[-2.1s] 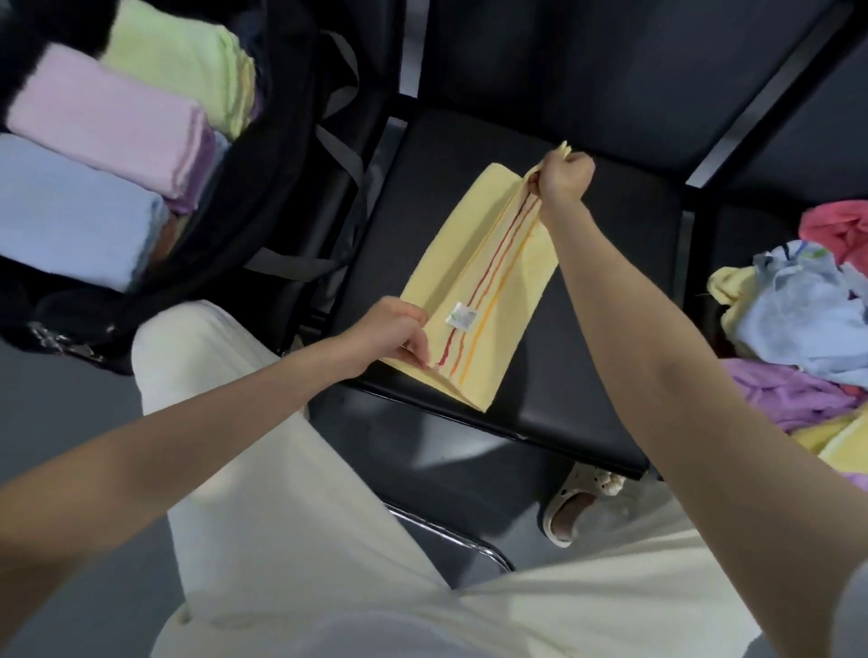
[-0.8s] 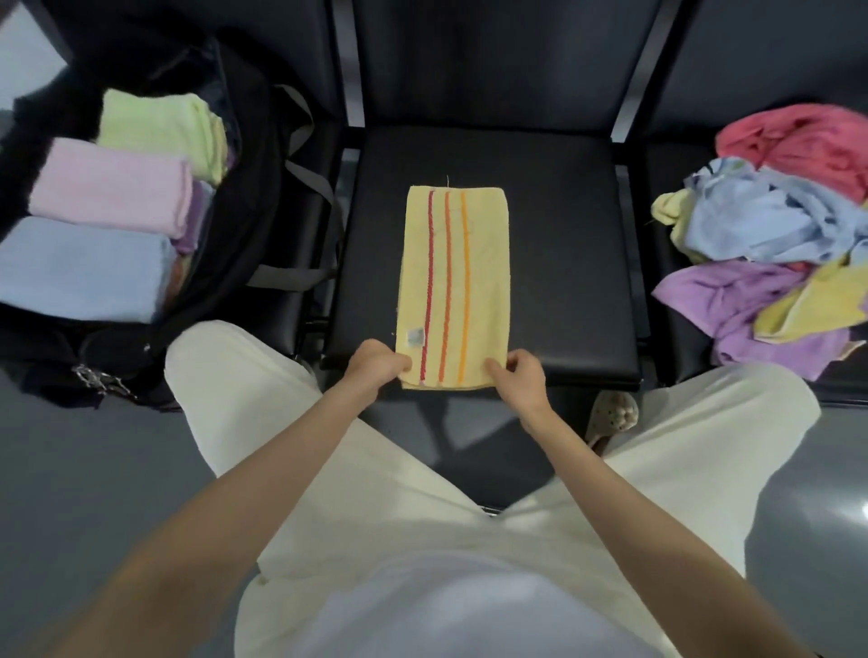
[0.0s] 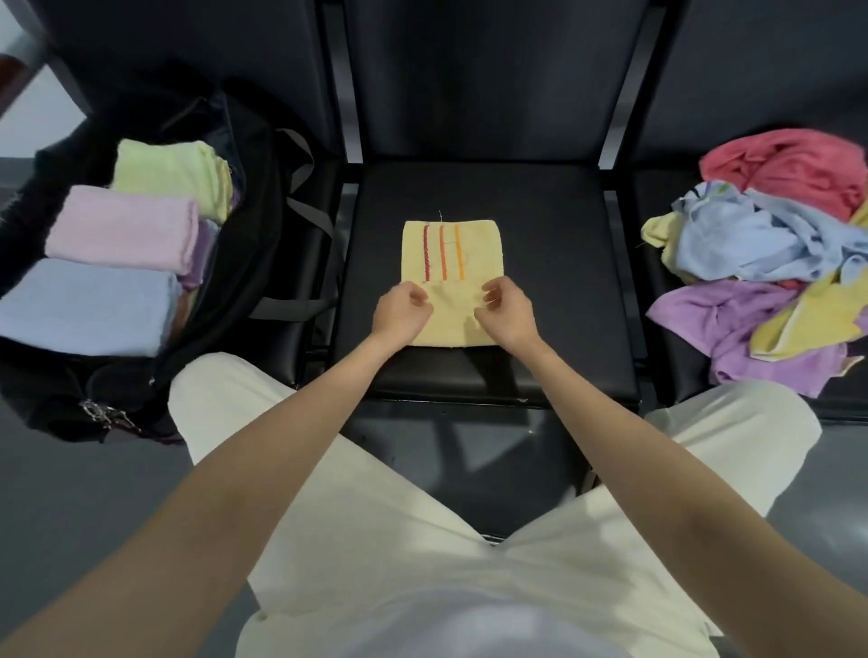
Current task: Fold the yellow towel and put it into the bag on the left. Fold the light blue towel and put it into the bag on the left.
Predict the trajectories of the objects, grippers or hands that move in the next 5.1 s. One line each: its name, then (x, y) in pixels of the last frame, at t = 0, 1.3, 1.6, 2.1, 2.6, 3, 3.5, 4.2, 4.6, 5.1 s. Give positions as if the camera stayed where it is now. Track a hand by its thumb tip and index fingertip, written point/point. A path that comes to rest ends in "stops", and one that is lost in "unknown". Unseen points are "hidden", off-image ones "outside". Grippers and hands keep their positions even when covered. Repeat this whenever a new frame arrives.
pale yellow towel with red and orange stripes: (453, 285) (453, 328) (451, 329) (296, 236) (159, 147) (179, 169) (153, 170) stops
light blue striped towel: (759, 237) (759, 237) (759, 237) (759, 237) (759, 237) (759, 237) (759, 237) (759, 237) (777, 234) (687, 223)
left hand: (426, 301)/(425, 294) (419, 312)/(388, 288) (419, 321)/(405, 331) (235, 222)/(219, 220) (95, 121)/(79, 119) (134, 157)/(86, 123) (423, 166)/(408, 122) (712, 280)/(724, 249) (750, 243)/(742, 243) (691, 130)/(691, 141)
right hand: (480, 310)/(485, 288) (486, 304)/(503, 298) (482, 315)/(503, 312) (321, 218)/(334, 210) (185, 140)/(195, 130) (214, 154)/(229, 138) (525, 219)/(543, 184) (768, 310)/(784, 284) (769, 293)/(789, 247) (785, 250)/(771, 248)

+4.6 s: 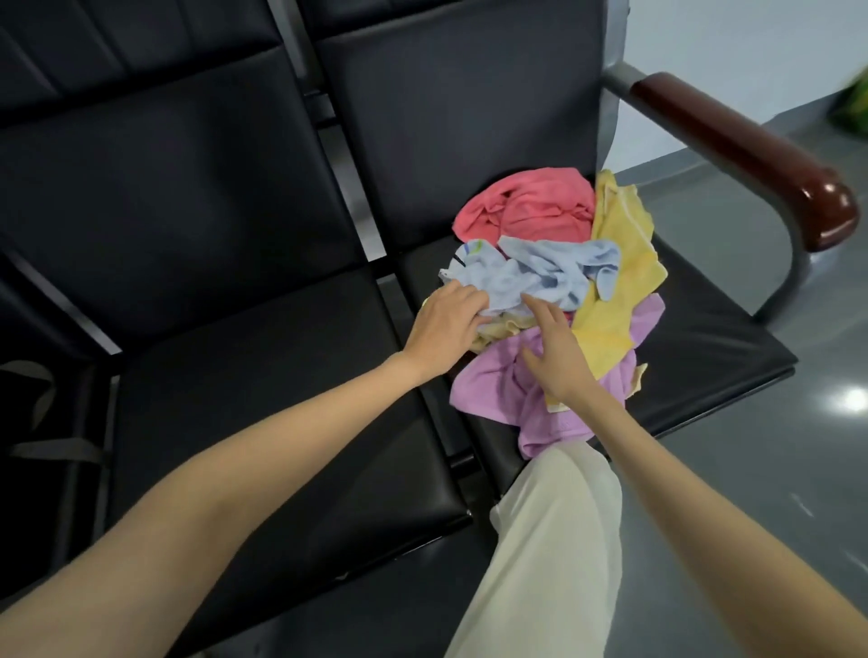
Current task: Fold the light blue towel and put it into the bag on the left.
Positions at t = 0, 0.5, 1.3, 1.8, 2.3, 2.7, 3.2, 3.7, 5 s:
light blue striped towel: (529, 274) (428, 310) (255, 415) (296, 447) (302, 444) (292, 437) (288, 426) (302, 431) (273, 472)
left hand: (480, 315)/(471, 320) (306, 277)/(309, 288) (49, 428)/(79, 407) (108, 513)/(140, 495) (132, 484)/(136, 466) (118, 441)/(115, 456) (107, 466)/(114, 468) (118, 493)/(118, 494) (62, 598)/(42, 614)
right hand: (527, 349)/(523, 299) (467, 345)/(475, 332) (272, 336)/(277, 334) (336, 449)/(317, 440) (350, 397)/(341, 389) (297, 355)/(305, 361) (207, 488)/(206, 489) (179, 534)/(201, 514) (314, 485)/(319, 480)

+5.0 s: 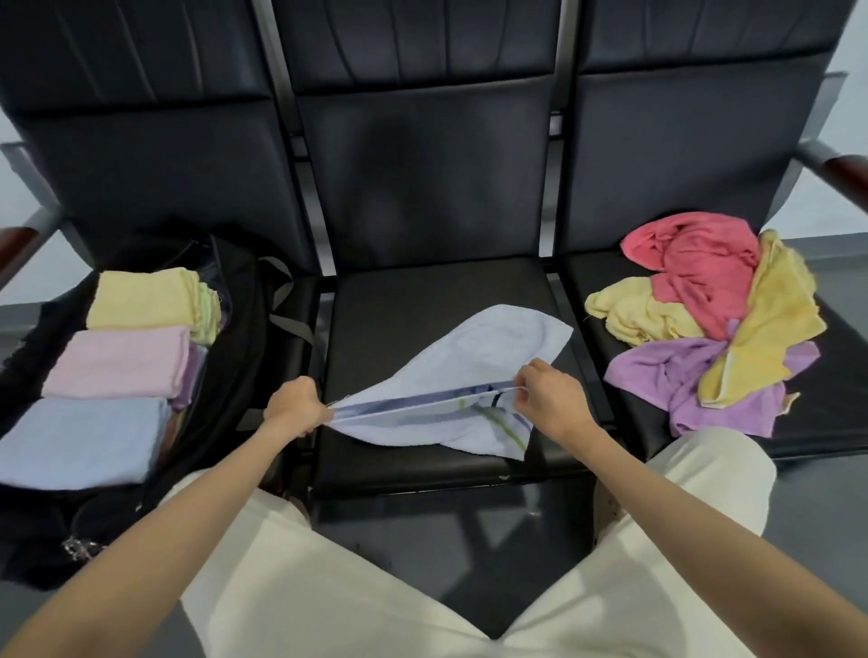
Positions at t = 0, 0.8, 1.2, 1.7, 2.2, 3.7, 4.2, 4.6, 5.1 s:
light blue striped towel: (454, 387) (410, 301) (395, 326) (431, 212) (436, 324) (433, 347) (444, 355) (426, 364) (412, 374)
left hand: (323, 414)/(314, 419) (224, 184)/(248, 191) (243, 178)/(262, 189) (276, 123)/(292, 129) (331, 360)/(338, 371) (491, 399)/(484, 398) (507, 421)/(492, 400) (448, 431)/(432, 421) (373, 437)/(353, 430)
right hand: (523, 390)/(523, 389) (565, 217)/(576, 197) (517, 243)/(510, 247) (553, 147)/(549, 134) (531, 357)/(524, 350) (513, 315)/(521, 319) (518, 299)/(534, 299) (477, 281)/(488, 275) (400, 298)/(403, 298)

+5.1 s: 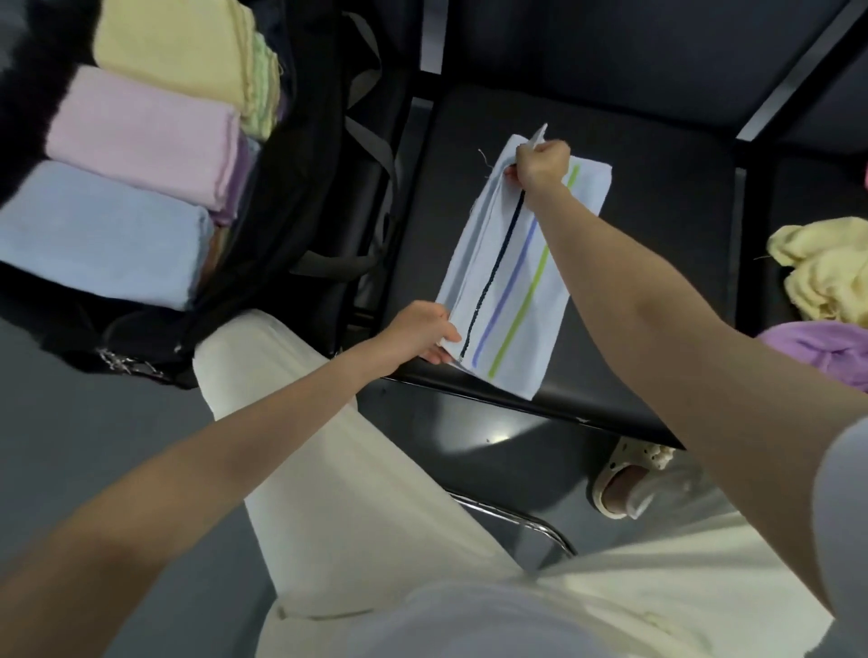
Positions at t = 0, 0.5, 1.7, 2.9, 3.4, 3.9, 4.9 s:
light blue striped towel: (515, 271) (508, 260) (509, 265) (507, 308) (503, 323) (499, 324) (225, 0)
left hand: (451, 338)/(433, 328) (437, 316)/(413, 332) (467, 300)/(477, 301) (470, 375)/(471, 364) (474, 304)/(465, 276) (479, 341)/(455, 341) outside
right hand: (524, 152)/(532, 154) (547, 262)/(555, 254) (573, 322)/(579, 327) (555, 388)/(574, 391) (573, 317)/(579, 316) (554, 346)/(570, 350) outside

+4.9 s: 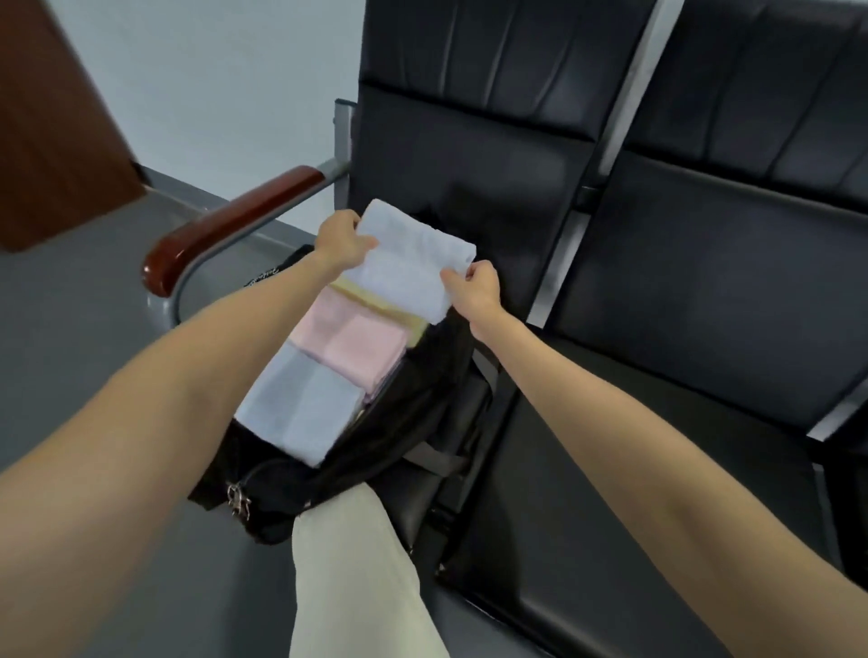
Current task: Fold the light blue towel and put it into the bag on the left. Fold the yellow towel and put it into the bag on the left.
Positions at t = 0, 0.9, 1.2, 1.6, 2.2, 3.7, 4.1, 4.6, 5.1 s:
light blue striped towel: (410, 261) (364, 270) stops
left hand: (372, 242)/(362, 241) (434, 295)/(421, 251) (579, 389)/(572, 347) (840, 581)/(844, 530) outside outside (716, 513)/(716, 514) (547, 503)/(559, 518) (747, 532)/(740, 530)
right hand: (447, 274)/(460, 276) (493, 331)/(527, 292) (678, 477)/(716, 426) outside outside outside outside (803, 641)/outside outside

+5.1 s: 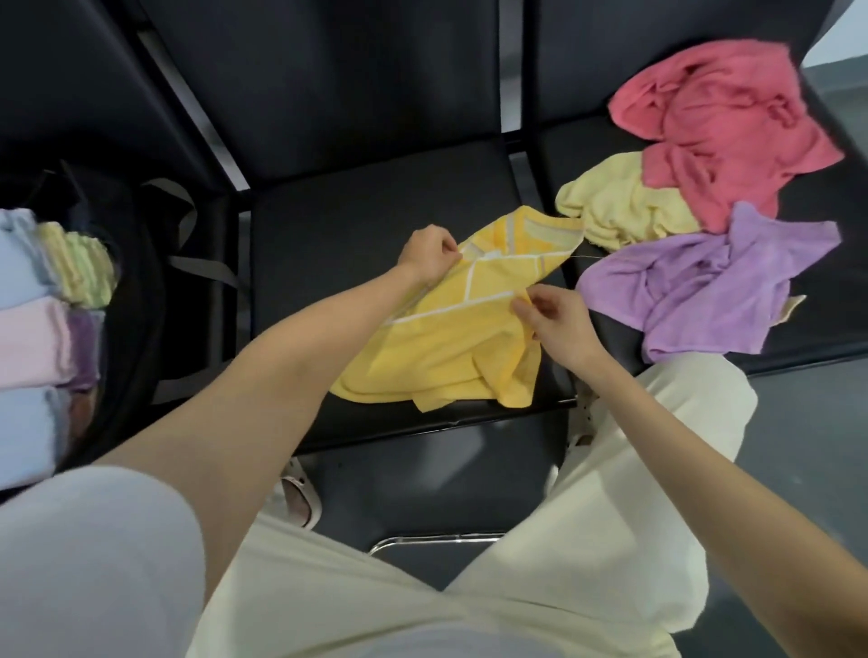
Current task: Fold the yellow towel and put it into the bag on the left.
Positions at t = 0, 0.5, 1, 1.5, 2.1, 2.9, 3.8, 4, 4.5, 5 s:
bright yellow towel with white trim: (458, 322) (465, 320) (455, 330) (457, 326) (469, 334) (448, 341) (349, 256) (326, 271) (315, 165) (365, 231)
left hand: (458, 257)/(456, 258) (487, 237)/(483, 235) (476, 253)/(472, 227) (393, 312)/(394, 310) (371, 400)/(363, 378) (302, 329)/(299, 330) outside outside outside (211, 284)/(215, 294)
right hand: (511, 298)/(519, 315) (515, 297)/(521, 299) (501, 265)/(509, 236) (538, 263)/(535, 259) (556, 328)/(553, 327) (567, 308)/(563, 310) (606, 119)/(605, 120) (524, 123)/(522, 121) (477, 19)/(477, 22) (484, 226)/(488, 221)

